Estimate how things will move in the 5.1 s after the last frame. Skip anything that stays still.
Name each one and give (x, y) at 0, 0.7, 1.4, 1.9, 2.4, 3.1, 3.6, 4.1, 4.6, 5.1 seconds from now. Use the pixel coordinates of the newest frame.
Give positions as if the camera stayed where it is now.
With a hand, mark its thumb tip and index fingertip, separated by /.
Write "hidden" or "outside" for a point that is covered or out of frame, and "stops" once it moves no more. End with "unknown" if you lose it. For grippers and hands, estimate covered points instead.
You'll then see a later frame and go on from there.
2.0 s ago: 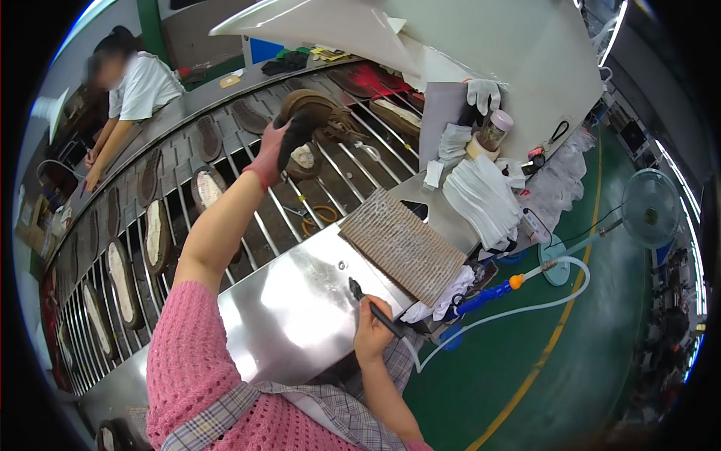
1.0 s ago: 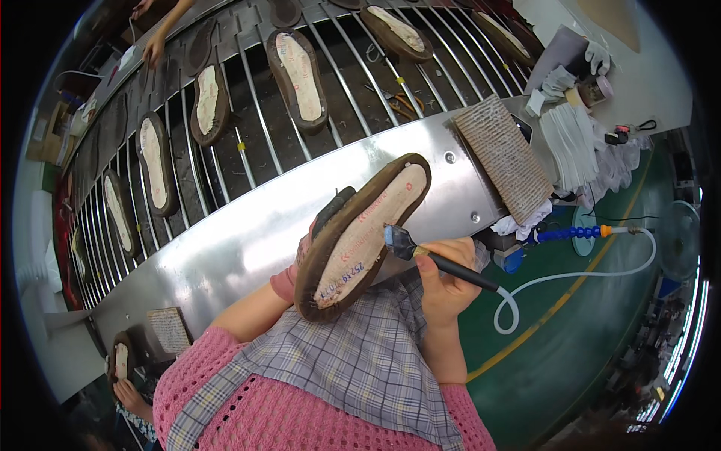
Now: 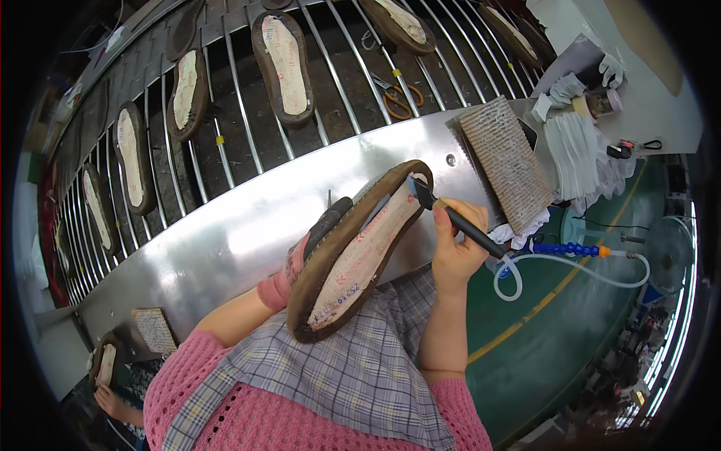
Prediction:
brown moccasin shoe with pale underside: (360, 250) (363, 251) (364, 248) (367, 247) (369, 247) (370, 264) (370, 266) (370, 260) (360, 257) (363, 226)
black glue brush with hose: (456, 219) (459, 204) (445, 226) (416, 270) (382, 327) (422, 307) (394, 350) (396, 343) (397, 341) (398, 307)
left hand: (326, 229)/(354, 207) (331, 226)/(360, 211) (337, 243)/(356, 210) (344, 243)/(366, 204) (357, 257)/(363, 206) (359, 277)/(359, 218) (360, 286)/(359, 222) (359, 282)/(358, 209) (349, 299)/(361, 205) (349, 278)/(366, 193)
right hand: (434, 208)/(442, 202) (439, 199)/(442, 196) (418, 223)/(429, 214) (382, 272)/(399, 255) (353, 324)/(366, 304) (389, 300)/(408, 290) (363, 349)/(373, 334) (360, 343)/(375, 328) (363, 338)/(371, 327) (361, 306)/(370, 291)

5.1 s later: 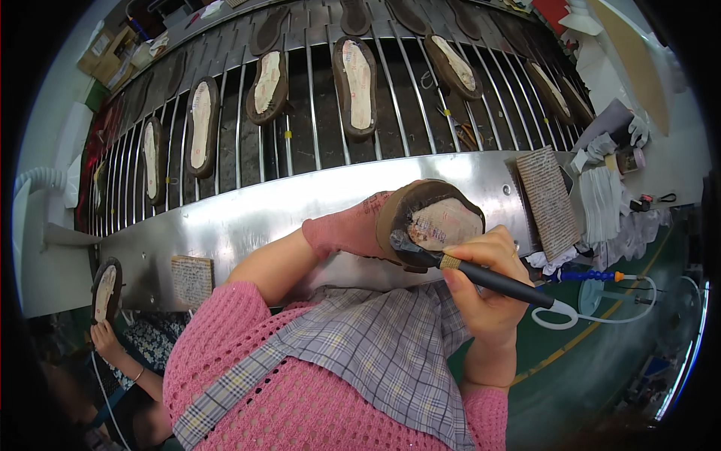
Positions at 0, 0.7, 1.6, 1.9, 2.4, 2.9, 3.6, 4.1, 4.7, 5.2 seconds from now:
brown moccasin shoe with pale underside: (430, 224) (437, 186) (467, 231) (475, 234) (481, 229) (471, 233) (470, 236) (456, 246) (452, 251) (456, 255)
black glue brush with hose: (473, 272) (537, 243) (560, 258) (564, 259) (540, 271) (532, 266) (521, 282) (492, 321) (492, 315) (492, 305)
left hand: (408, 269)/(438, 198) (408, 177)/(426, 161) (464, 186)/(471, 198) (467, 197)/(469, 206) (476, 197)/(490, 198) (469, 195)/(482, 196) (463, 201)/(475, 199) (452, 214)/(464, 210) (449, 224)/(460, 217) (451, 231)/(462, 224)
right hand: (439, 271)/(454, 254) (521, 241)/(528, 231) (526, 237)/(551, 235) (539, 239)/(564, 236) (515, 262)/(539, 251) (505, 256)/(527, 249) (494, 275)/(515, 265) (463, 318)/(483, 304) (462, 318)/(481, 300) (470, 317)/(475, 304)

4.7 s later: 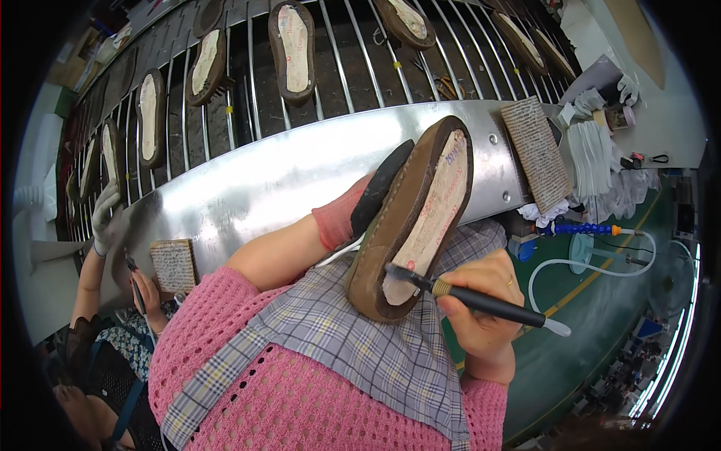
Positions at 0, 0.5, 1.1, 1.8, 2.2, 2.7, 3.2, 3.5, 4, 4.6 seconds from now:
brown moccasin shoe with pale underside: (410, 219) (415, 224) (420, 225) (425, 213) (444, 92) (473, 30) (469, 42) stops
black glue brush with hose: (464, 297) (463, 285) (467, 269) (530, 207) (573, 201) (564, 211) (543, 176) (545, 166) (568, 174) (570, 180)
left hand: (413, 183)/(428, 175) (417, 192)/(431, 184) (428, 203)/(444, 194) (426, 176)/(447, 171) (422, 80)/(434, 67) (449, 12)/(465, 12) (439, 32)/(434, 28) (440, 100)/(436, 90) (448, 170)/(453, 147) (483, 136)/(488, 111)
right hand: (427, 299)/(448, 279) (437, 298)/(442, 283) (439, 293)/(443, 278) (506, 212)/(506, 199) (575, 194)/(565, 189) (573, 205)/(557, 202) (554, 171)/(540, 169) (556, 162)/(539, 165) (567, 164)/(561, 162) (575, 170)/(563, 169)

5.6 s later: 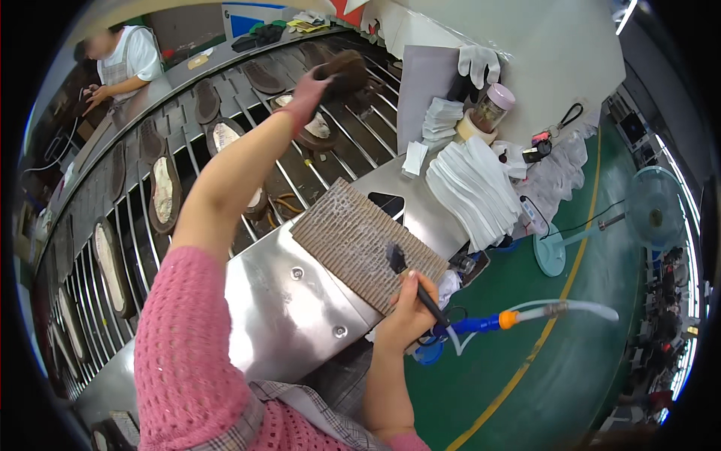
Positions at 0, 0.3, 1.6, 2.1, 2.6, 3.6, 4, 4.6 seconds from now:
brown moccasin shoe with pale underside: (344, 77) (233, 159) (245, 371) (243, 370) (245, 367) (255, 363) stops
black glue brush with hose: (418, 289) (443, 284) (284, 372) (334, 341) (321, 347) (313, 352) (282, 388) (268, 404)
left hand: (350, 82)/(347, 71) (179, 185)/(198, 159) (229, 372)/(243, 340) (240, 384)/(236, 340) (264, 387)/(234, 343) (232, 363)/(260, 343) (234, 360)/(260, 340) (243, 362)/(266, 337)
right hand: (416, 278)/(415, 274) (441, 257)/(424, 267) (268, 358)/(279, 358) (316, 338)/(321, 332) (304, 341)/(311, 334) (296, 348)/(303, 339) (264, 387)/(271, 373) (253, 401)/(255, 386)

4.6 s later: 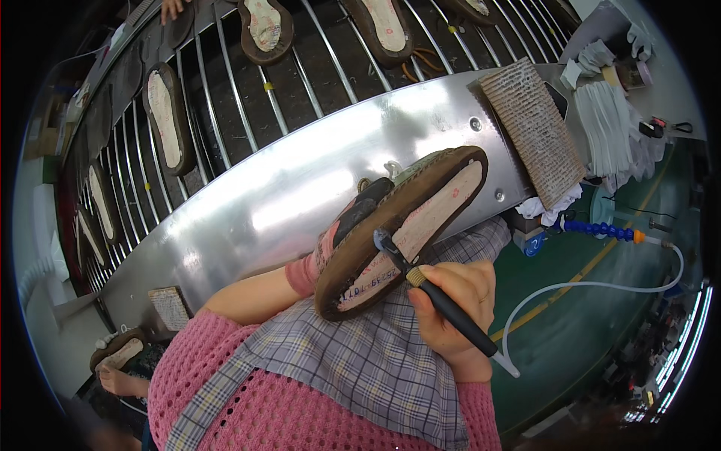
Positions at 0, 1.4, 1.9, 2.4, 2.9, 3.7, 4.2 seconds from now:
brown moccasin shoe with pale underside: (401, 232) (397, 252) (391, 258) (380, 262) (383, 244) (395, 178) (401, 218)
black glue brush with hose: (435, 294) (404, 363) (405, 361) (421, 366) (426, 340) (534, 249) (523, 264)
left hand: (368, 230)/(397, 201) (380, 269)/(383, 208) (379, 294)/(388, 208) (365, 314)/(391, 202) (374, 300)/(403, 198) (344, 137)/(393, 129) (414, 193)/(441, 159)
right hand: (404, 288)/(427, 269) (374, 355)/(392, 344) (370, 355)/(391, 343) (378, 361)/(402, 343) (388, 333)/(405, 319) (517, 240)/(531, 230) (495, 230)/(531, 238)

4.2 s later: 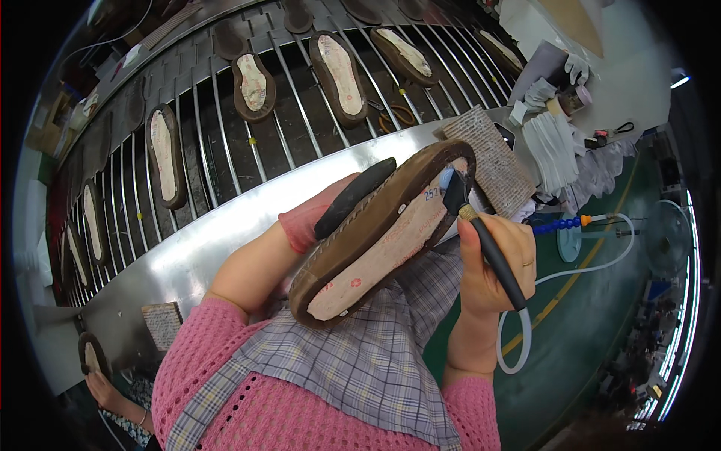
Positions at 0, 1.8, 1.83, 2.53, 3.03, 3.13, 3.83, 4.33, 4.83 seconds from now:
brown moccasin shoe with pale underside: (383, 233) (409, 222) (408, 222) (387, 246) (389, 255) (389, 258) (394, 262) (397, 261) (418, 219)
black glue brush with hose: (484, 239) (465, 280) (460, 284) (433, 322) (434, 323) (435, 322) (438, 296) (425, 278) (526, 193)
left hand: (393, 209)/(411, 186) (412, 194)/(424, 166) (411, 193)/(423, 166) (387, 225)/(394, 198) (389, 235)/(397, 205) (391, 234)/(399, 204) (399, 238)/(416, 213) (410, 245)/(434, 232) (423, 192)/(444, 175)
right hand: (458, 219)/(485, 217) (435, 283)/(459, 261) (430, 290)/(453, 267) (405, 329)/(419, 308) (405, 335)/(417, 314) (409, 333)/(417, 315) (416, 313)/(418, 304) (426, 301)/(422, 294) (525, 181)/(517, 181)

